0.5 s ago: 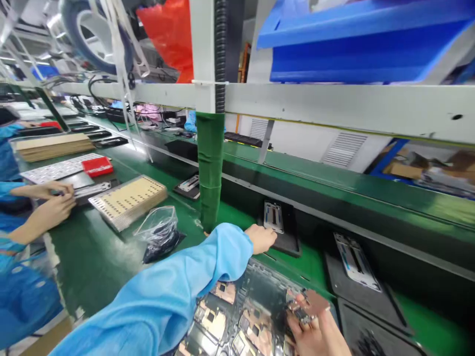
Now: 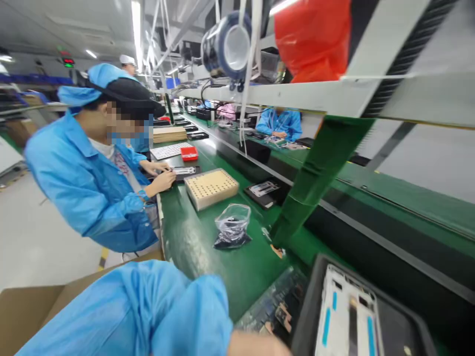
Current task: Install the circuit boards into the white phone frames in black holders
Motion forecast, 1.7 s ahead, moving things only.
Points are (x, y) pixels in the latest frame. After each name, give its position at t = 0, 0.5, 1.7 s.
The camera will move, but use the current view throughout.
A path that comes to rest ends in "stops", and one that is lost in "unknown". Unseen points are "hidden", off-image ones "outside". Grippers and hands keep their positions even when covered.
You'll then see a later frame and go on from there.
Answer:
black holder with white phone frame: (356, 326) outside outside

